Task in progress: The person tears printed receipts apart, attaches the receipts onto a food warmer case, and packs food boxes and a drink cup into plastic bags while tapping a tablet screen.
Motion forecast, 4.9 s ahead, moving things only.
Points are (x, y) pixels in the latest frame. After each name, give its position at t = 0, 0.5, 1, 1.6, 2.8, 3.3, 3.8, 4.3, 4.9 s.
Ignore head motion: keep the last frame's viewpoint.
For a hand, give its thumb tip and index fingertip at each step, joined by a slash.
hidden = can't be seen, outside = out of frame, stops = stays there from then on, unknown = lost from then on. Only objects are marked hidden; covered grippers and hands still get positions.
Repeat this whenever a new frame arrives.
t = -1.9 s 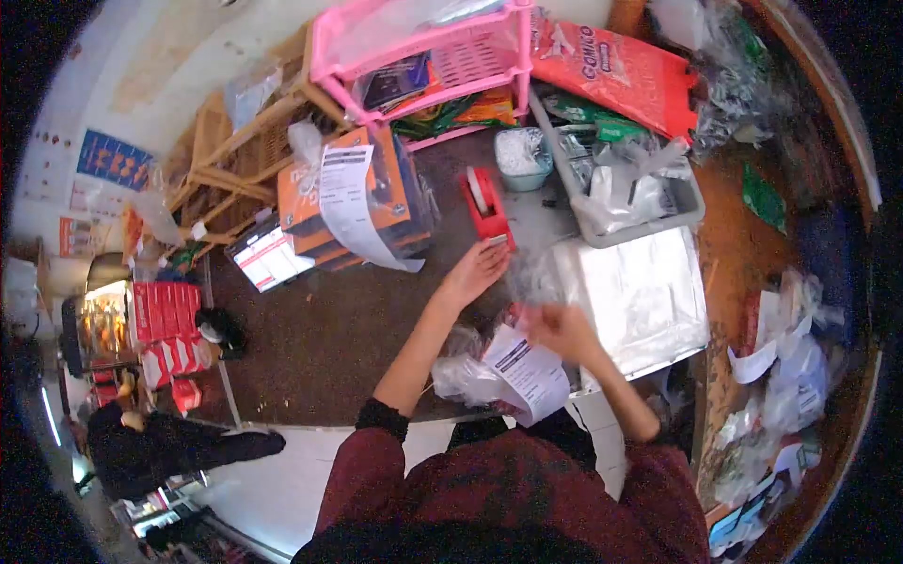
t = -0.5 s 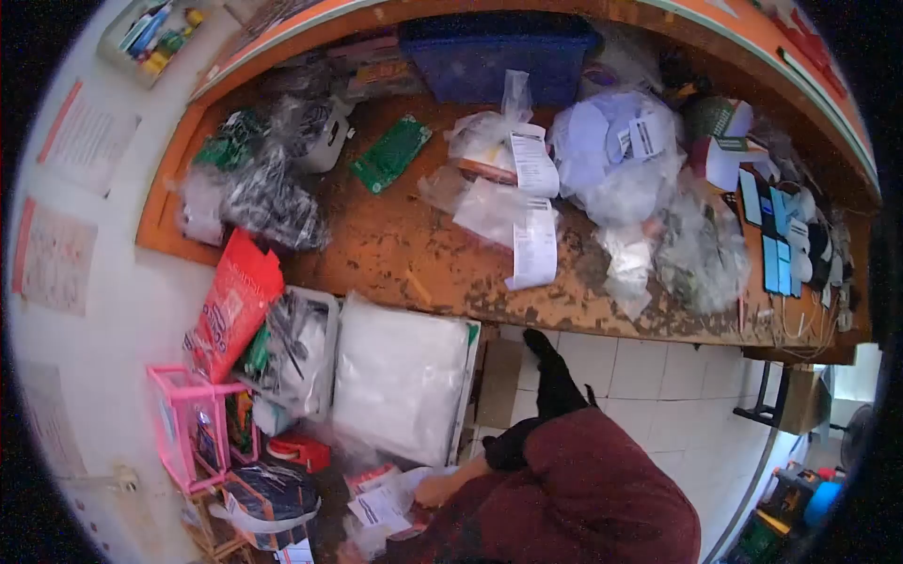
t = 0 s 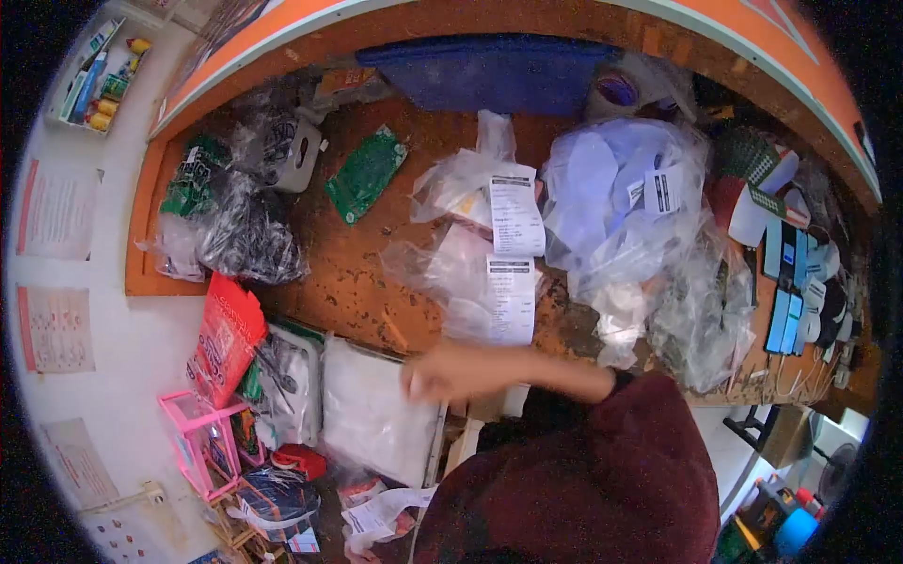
bagged red food box with receipt: (372, 510) (325, 469) (304, 326) (209, 563) hidden hidden hidden hidden hidden
bagged pale food packet with receipt: (477, 279) (477, 279) (450, 257) hidden hidden hidden hidden hidden hidden
left hand: (355, 530)/(351, 525) (279, 513)/(279, 503) (279, 323)/(281, 322) (301, 309)/(290, 301) outside outside outside outside outside
right hand: (423, 403)/(424, 395) (551, 165)/(544, 157) (453, 158)/(437, 152) unknown

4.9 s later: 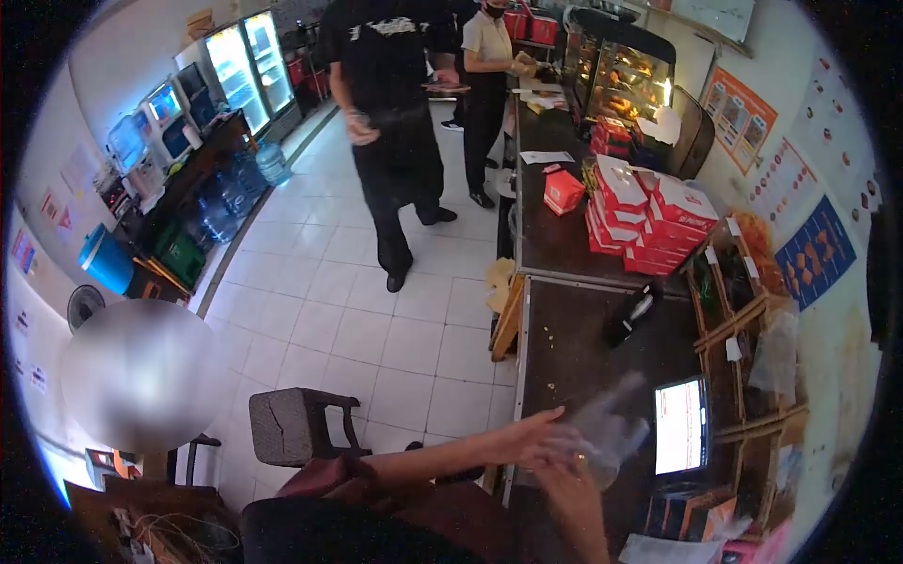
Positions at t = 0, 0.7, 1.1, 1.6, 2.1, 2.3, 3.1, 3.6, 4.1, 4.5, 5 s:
lidded plastic drink cup: (591, 427) (598, 469) stops
clear plastic cup bag: (607, 430) (478, 419) (497, 409) (505, 420) (367, 398) (314, 412) (267, 417) (381, 381) (505, 373) (557, 399) (595, 398)
left hand: (560, 411)/(580, 442) (465, 376)/(474, 379) (481, 368)/(486, 371) (504, 389)/(501, 386) (353, 409)/(350, 394) (304, 426)/(293, 413) (267, 424)/(262, 419) (381, 386)/(373, 374) (505, 414)/(504, 405) (538, 436)/(541, 426) (576, 458)/(580, 447)
right hand: (547, 490)/(537, 468) (476, 501)/(467, 482) (501, 480)/(493, 459) (501, 465)/(509, 449) (374, 386)/(374, 385) (316, 397)/(316, 396) (277, 411)/(276, 404) (387, 384)/(392, 385) (510, 414)/(516, 428) (564, 438)/(559, 453) (591, 466)/(583, 476)

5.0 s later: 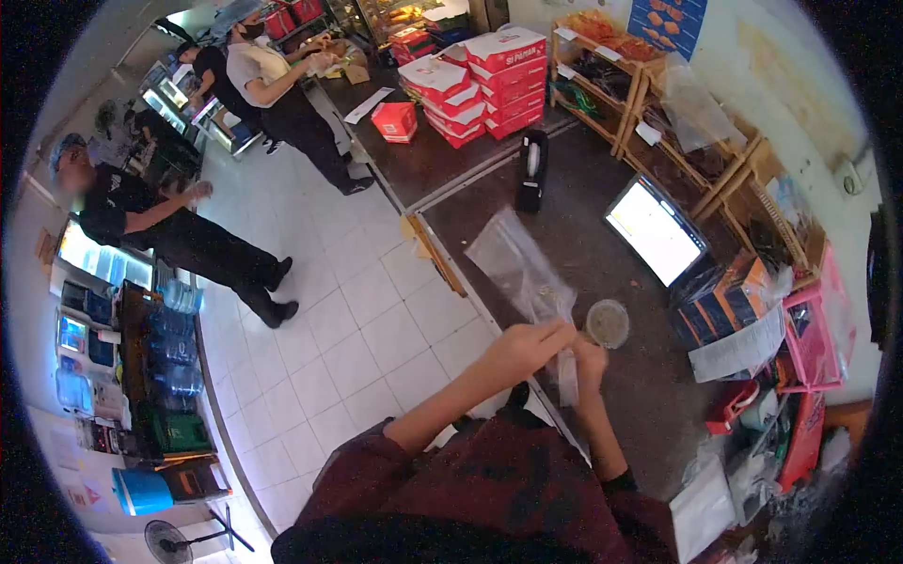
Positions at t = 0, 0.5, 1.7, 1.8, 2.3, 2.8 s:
lidded plastic drink cup: (607, 324) hidden (610, 316) (616, 312) (579, 348) (600, 340)
clear plastic cup bag: (526, 275) (616, 326) (559, 334) (568, 336) (581, 338) (611, 339)
left hand: (554, 342)/(549, 330) (571, 324)/(576, 306) (546, 325)/(548, 315) (551, 326)/(554, 316) (554, 335)/(553, 330) (585, 342)/(591, 336)
right hand: (577, 338)/(578, 352) (664, 336)/(675, 328) (606, 336)/(612, 291) (608, 332)/(621, 280) (578, 368)/(601, 322) (642, 367)/(644, 359)

